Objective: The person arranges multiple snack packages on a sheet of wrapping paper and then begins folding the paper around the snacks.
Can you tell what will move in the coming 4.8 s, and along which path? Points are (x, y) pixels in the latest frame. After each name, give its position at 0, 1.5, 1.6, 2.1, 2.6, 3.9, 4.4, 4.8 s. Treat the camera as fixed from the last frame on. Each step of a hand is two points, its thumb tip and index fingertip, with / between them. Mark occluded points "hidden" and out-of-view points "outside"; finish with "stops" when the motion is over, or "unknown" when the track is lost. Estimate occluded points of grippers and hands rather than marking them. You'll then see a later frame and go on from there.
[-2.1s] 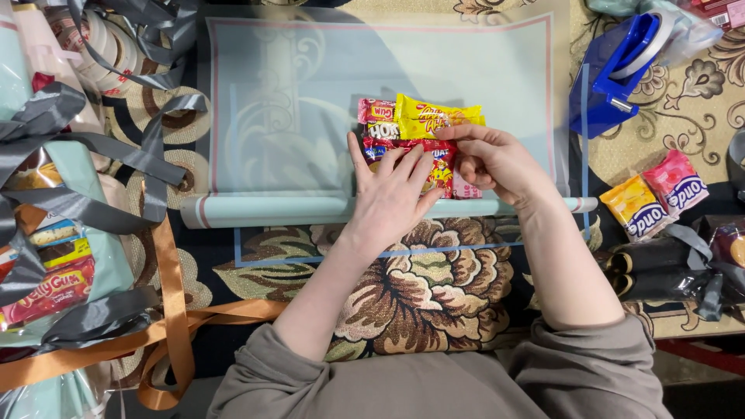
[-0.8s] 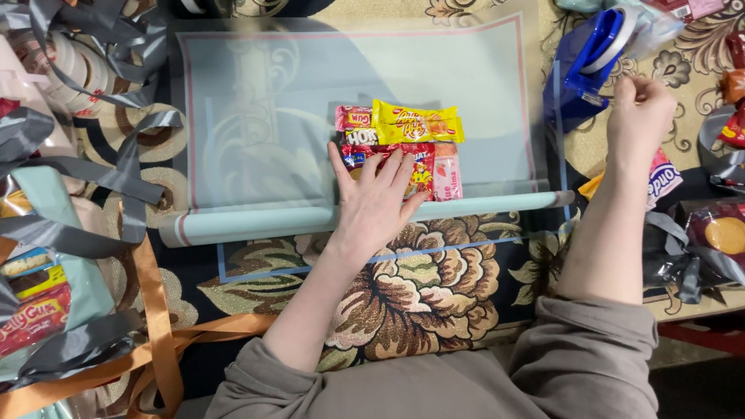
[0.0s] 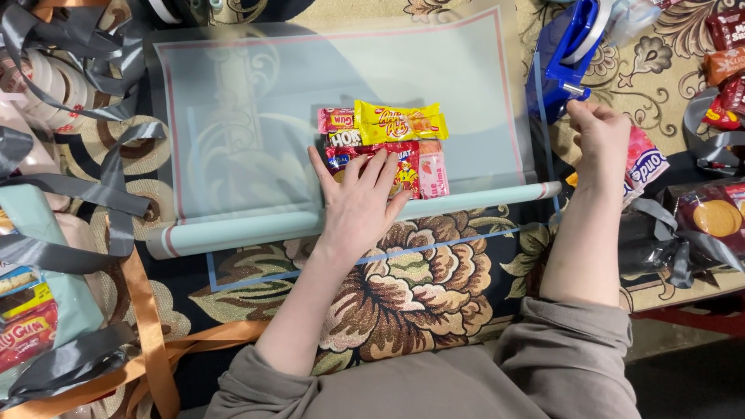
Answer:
left hand: (410, 190)/(395, 157) (355, 208)/(345, 198) (353, 208)/(343, 203) (351, 205)/(344, 206) (349, 205)/(342, 209) stops
right hand: (570, 104)/(575, 111) (380, 196)/(375, 197) (384, 193)/(378, 193) (370, 207)/(361, 174) (380, 204)/(368, 199) (369, 208)/(369, 204) (363, 195)/(364, 197) (385, 49)/(379, 6)

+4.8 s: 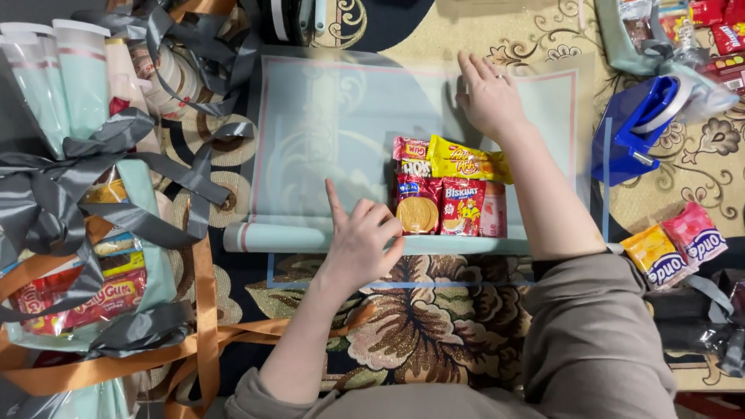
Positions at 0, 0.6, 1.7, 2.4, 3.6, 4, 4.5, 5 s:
mint green wrapping paper: (413, 154) (393, 155) (466, 187) (468, 199) (425, 219) (429, 220) (428, 226) (422, 222)
bundle of snack packets: (451, 187) (451, 187) (442, 159) (418, 176) (416, 179) (419, 181) (420, 184) (414, 173)
left hand: (403, 235)/(398, 235) (400, 222)/(396, 222) (399, 170)/(364, 137) (460, 127)/(454, 134) (338, 213)/(336, 186) (351, 174)/(361, 161) (355, 162)/(359, 143) (351, 164)/(345, 132)
right hand: (458, 91)/(461, 51) (478, 106)/(499, 110) (520, 164)/(509, 157) (419, 248)/(416, 250) (452, 237)/(476, 191) (476, 221)/(478, 191) (469, 231)/(471, 200) (478, 235)/(493, 191)

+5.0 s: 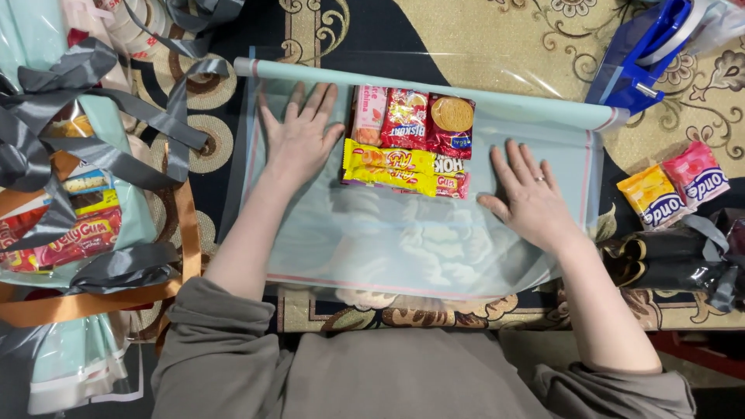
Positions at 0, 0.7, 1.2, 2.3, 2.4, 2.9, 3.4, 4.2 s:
mint green wrapping paper: (417, 186) (409, 169) (410, 154) (413, 152) (414, 152) (416, 150) stops
left hand: (340, 123)/(333, 88) (341, 284)/(351, 236) (243, 185)/(247, 184) (373, 256)/(365, 204) (369, 247)/(364, 205) (371, 241)/(360, 202) (355, 216)/(341, 191) (365, 207)/(333, 167)
right hand: (475, 198)/(493, 152) (446, 280)/(444, 276) (455, 201)/(463, 200) (419, 179)/(445, 175) (424, 196)/(443, 197) (423, 256)/(424, 201) (437, 241)/(446, 194) (441, 239)/(456, 190)

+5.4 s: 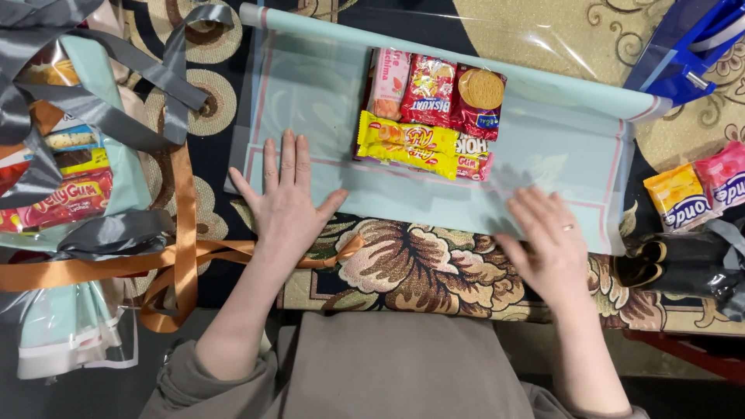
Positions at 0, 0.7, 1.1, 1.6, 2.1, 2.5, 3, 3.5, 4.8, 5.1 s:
mint green wrapping paper: (438, 135) (434, 124) stops
left hand: (348, 189)/(300, 139) (292, 177)/(291, 165) (301, 167)/(286, 148) (344, 175)/(348, 167) (349, 162)/(347, 160) (354, 164)/(345, 164) (364, 168)/(362, 174) (358, 162)/(360, 171) (405, 168)/(404, 163) (407, 164)/(402, 163)
right hand: (494, 236)/(505, 203) (494, 206)/(494, 199) (484, 191)/(481, 186) (476, 193)/(477, 188) (455, 194)/(466, 178) (458, 186)/(460, 181) (459, 185)/(462, 183) (446, 182)/(443, 175) (454, 182)/(456, 177) (452, 183)/(447, 176)

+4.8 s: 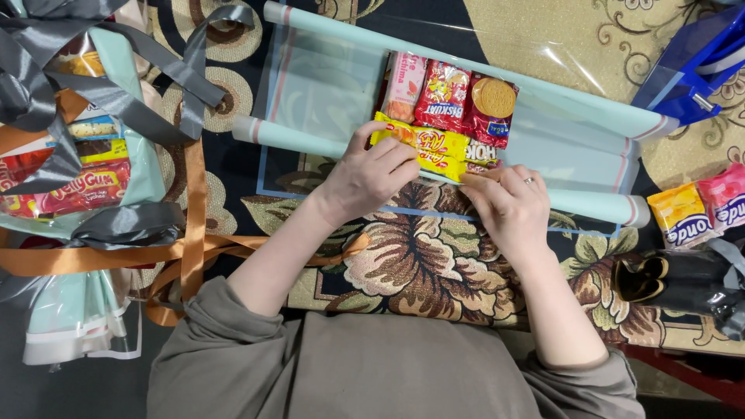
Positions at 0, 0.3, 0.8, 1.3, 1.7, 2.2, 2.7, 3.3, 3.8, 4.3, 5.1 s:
left hand: (419, 168)/(418, 164) (421, 165)/(416, 163) (417, 165)/(413, 165) (420, 168)/(414, 166) (419, 167)/(413, 165) (426, 167)/(416, 164) (448, 172)/(441, 169) (450, 171)/(446, 171) (451, 171)/(448, 171) (455, 170)/(451, 170) (457, 165)/(455, 167)
right hand: (466, 184)/(468, 180) (464, 186)/(460, 178) (469, 183)/(474, 170) (462, 179)/(462, 177) (464, 189)/(467, 191) (462, 184)/(465, 183) (457, 187)/(462, 181) (469, 186)/(476, 187) (461, 179)/(468, 181) (552, 150)/(552, 146) (725, 85)/(743, 105)

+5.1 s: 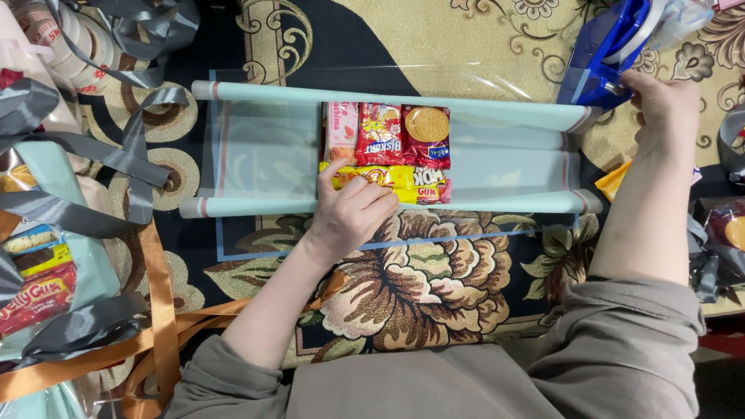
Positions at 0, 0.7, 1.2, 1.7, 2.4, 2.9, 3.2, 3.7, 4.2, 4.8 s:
left hand: (399, 195)/(397, 198) (397, 196)/(395, 200) (395, 192)/(391, 199) (397, 195)/(392, 197) (393, 195)/(397, 193) (392, 197)/(399, 199) (391, 196)/(396, 198) (391, 197)/(397, 198) (394, 201)/(397, 201) (342, 206)/(340, 204)
right hand: (622, 74)/(641, 88) (611, 98)/(606, 103) (619, 101)/(618, 108) (431, 217)/(427, 188) (426, 215)/(429, 195) (425, 213)/(428, 191) (426, 209)/(424, 201) (403, 202)/(413, 198) (439, 207)/(446, 202) (439, 214)/(441, 203)

